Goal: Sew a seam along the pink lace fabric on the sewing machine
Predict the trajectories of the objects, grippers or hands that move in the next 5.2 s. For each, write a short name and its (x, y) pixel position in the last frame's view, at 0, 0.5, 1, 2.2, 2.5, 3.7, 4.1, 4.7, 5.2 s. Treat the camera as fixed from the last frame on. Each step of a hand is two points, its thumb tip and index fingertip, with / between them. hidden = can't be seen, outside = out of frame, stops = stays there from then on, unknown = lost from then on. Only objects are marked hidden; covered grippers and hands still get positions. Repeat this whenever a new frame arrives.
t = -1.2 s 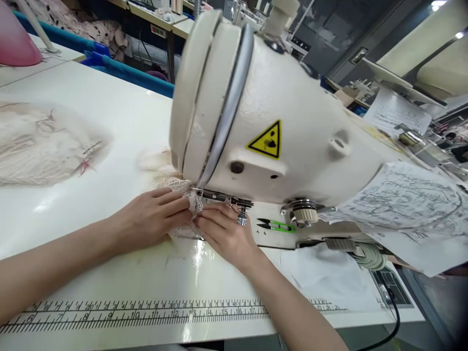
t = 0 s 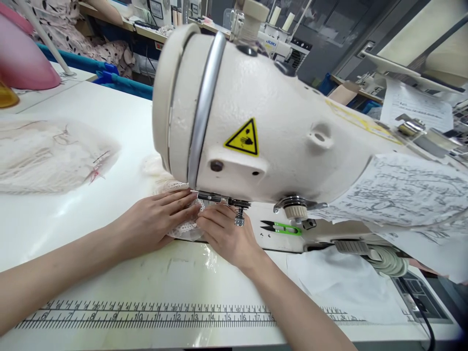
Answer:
pale pink lace fabric: (175, 195) (173, 191) (173, 188) (172, 180) (172, 179) (172, 181) stops
left hand: (173, 221)/(200, 208) (176, 219)/(201, 207) (169, 217)/(196, 209) (179, 223)/(194, 204) (178, 223)/(195, 205) (177, 217)/(196, 215) (178, 215)/(192, 212) (178, 217)/(174, 230) (177, 230)/(198, 210)
right hand: (207, 220)/(199, 226) (208, 218)/(201, 221) (200, 216)/(190, 221) (204, 219)/(198, 224) (207, 216)/(199, 219) (207, 214)/(199, 216) (205, 213)/(196, 218) (185, 231)/(186, 237) (191, 230)/(184, 238)

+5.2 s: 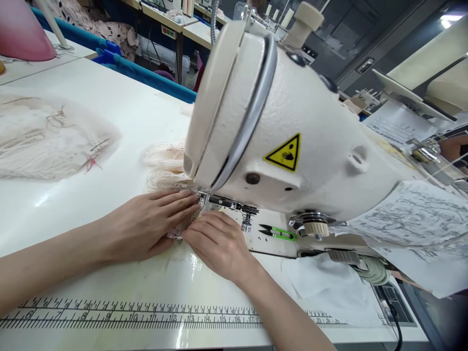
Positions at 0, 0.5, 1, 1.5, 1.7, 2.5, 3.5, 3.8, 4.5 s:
pale pink lace fabric: (172, 178) (168, 177) (168, 175) (167, 174) (167, 173) (171, 176) (166, 173) (167, 172) (168, 168)
left hand: (177, 229)/(200, 210) (174, 227)/(202, 209) (178, 225)/(202, 205) (177, 227)/(203, 207) (181, 225)/(203, 206) (178, 220)/(196, 217) (180, 219)/(198, 204) (183, 220)/(198, 204) (188, 214)/(196, 203)
right hand: (192, 230)/(184, 238) (190, 231)/(185, 240) (202, 226)/(193, 236) (202, 224)/(197, 226) (207, 219)/(204, 223) (198, 226)/(195, 223) (200, 220)/(202, 208) (204, 216)/(204, 203) (205, 213)/(208, 201)

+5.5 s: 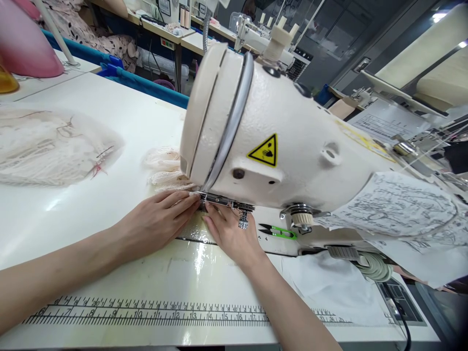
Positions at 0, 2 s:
pale pink lace fabric: (167, 173) (181, 164)
left hand: (185, 214)/(199, 206) (151, 177)/(153, 182)

